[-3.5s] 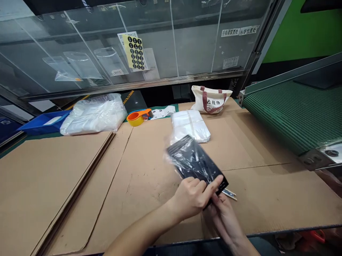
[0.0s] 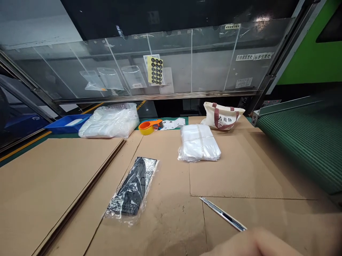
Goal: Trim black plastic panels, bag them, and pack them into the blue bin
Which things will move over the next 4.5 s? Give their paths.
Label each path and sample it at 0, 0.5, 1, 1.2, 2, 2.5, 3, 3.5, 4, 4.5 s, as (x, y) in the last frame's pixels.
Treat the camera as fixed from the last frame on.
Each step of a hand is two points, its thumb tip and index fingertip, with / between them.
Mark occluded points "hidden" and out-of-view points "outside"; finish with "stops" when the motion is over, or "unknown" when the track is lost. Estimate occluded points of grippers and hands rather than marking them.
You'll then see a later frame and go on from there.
black perforated plastic panel: hidden (228, 156) (194, 188) (183, 199) (178, 214) (176, 213) (173, 214) (172, 214) (180, 218) (174, 202)
silver utility knife: (223, 215) (223, 215) (218, 208) (220, 203) (202, 169) (200, 168) (199, 169) (195, 172) (195, 175) (232, 179)

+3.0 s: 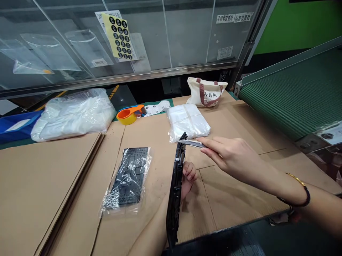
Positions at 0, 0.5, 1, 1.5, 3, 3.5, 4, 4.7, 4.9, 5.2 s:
black perforated plastic panel: (176, 191) (175, 190) (183, 191) (174, 180) (172, 163) (175, 160) (175, 161) (186, 145) (190, 144) (199, 143)
silver utility knife: (194, 144) (192, 147) (193, 149) (227, 145) (318, 243) (304, 212) (286, 186) (262, 165) (256, 161) (256, 161)
left hand: (188, 166)/(181, 174) (188, 166)/(180, 173) (183, 158)/(184, 172) (179, 163)/(175, 171) (175, 156)/(172, 166) (177, 157)/(174, 165) (166, 154)/(172, 156) (176, 153)/(177, 161) (180, 157)/(184, 166) (191, 161)/(185, 162)
right hand: (203, 149)/(197, 142) (202, 152)/(197, 149) (192, 154)/(180, 145) (223, 151)/(219, 150) (300, 211)/(303, 231) (304, 188)/(300, 201) (277, 167)/(270, 176) (232, 141)/(220, 142) (214, 136)/(203, 140) (219, 136)/(213, 137)

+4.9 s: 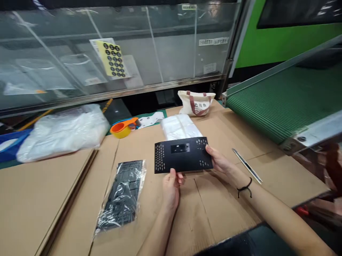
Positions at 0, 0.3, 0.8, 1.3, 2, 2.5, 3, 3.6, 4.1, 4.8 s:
black perforated plastic panel: (183, 155) (192, 152) (195, 158) (193, 162) (194, 162) (190, 160) (187, 159) (188, 155) (184, 156) (205, 131)
left hand: (173, 168)/(179, 177) (185, 172)/(180, 173) (172, 167)/(169, 168) (162, 166)/(168, 163) (159, 168)/(176, 163) (166, 163)/(168, 164) (166, 167)/(156, 156) (171, 167)/(154, 155) (160, 178)/(148, 160) (179, 139)/(181, 143)
right hand: (204, 146)/(196, 150) (210, 144)/(205, 146) (212, 147)/(206, 150) (209, 149)/(202, 151) (210, 147)/(203, 152) (211, 147)/(200, 154) (202, 159)/(206, 143) (204, 156)/(213, 138) (199, 159)/(196, 159) (211, 146)/(209, 144)

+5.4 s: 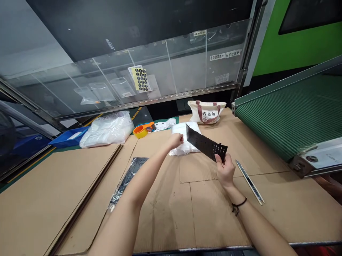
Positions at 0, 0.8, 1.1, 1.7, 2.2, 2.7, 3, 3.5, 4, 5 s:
black perforated plastic panel: (206, 145) (199, 148) (199, 148) (204, 151) (211, 189) (214, 186) (202, 188) (213, 175) (221, 171) (215, 168)
clear plastic bag: (181, 144) (180, 146) (178, 145) (178, 155) (181, 159) (196, 163) (187, 172) (211, 177) (218, 171) (214, 173)
left hand: (186, 142)/(183, 141) (185, 141)/(183, 142) (181, 131)/(181, 133) (175, 148)/(168, 153) (187, 161)/(179, 167) (195, 171)/(192, 175) (203, 181)/(196, 184) (219, 208)/(213, 214) (220, 223)/(214, 223) (191, 171)/(196, 166)
right hand: (216, 155)/(217, 155) (210, 159)/(211, 162) (208, 158)/(211, 162) (221, 162)/(219, 156) (226, 208)/(227, 202) (215, 216)/(217, 212) (208, 212)/(209, 208) (214, 209)/(218, 215) (218, 200)/(218, 202) (225, 195)/(221, 184)

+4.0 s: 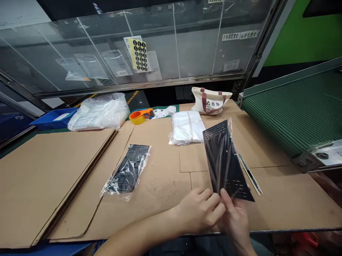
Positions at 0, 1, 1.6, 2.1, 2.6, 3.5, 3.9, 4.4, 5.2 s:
black perforated plastic panel: (226, 162) (220, 159) (196, 170) (198, 176) (216, 166) (182, 176) (147, 168) (127, 162) (132, 166)
clear plastic bag: (223, 162) (220, 164) (196, 173) (198, 179) (216, 168) (184, 174) (149, 168) (129, 164) (132, 169)
left hand: (223, 212)/(216, 212) (197, 161)/(201, 157) (191, 172)/(194, 173) (183, 184)/(189, 179) (183, 207)/(176, 206) (167, 226)/(166, 187) (132, 174)/(137, 165) (118, 157)/(119, 155) (143, 165)/(129, 154)
right hand: (221, 190)/(219, 191) (230, 186)/(225, 175) (201, 210)/(200, 190) (204, 194)/(202, 186) (220, 179)/(220, 178) (186, 196)/(191, 196) (190, 195)/(189, 187) (191, 205)/(189, 200) (189, 204)/(187, 202)

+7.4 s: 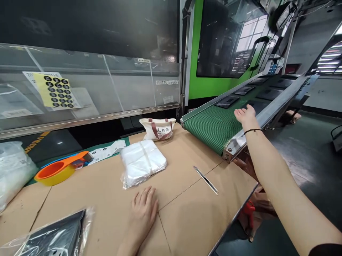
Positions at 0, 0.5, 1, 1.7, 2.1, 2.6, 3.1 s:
black perforated plastic panel: (256, 107) (253, 106) (223, 124) (154, 165) (150, 190) (157, 194) (159, 192)
left hand: (154, 199)/(156, 189) (154, 199)/(154, 190) (153, 200)/(152, 191) (148, 200)/(144, 189) (125, 200)/(129, 196) (121, 201)/(134, 195) (121, 199)/(140, 192)
right hand: (244, 103)/(239, 102) (251, 108)/(246, 109) unknown

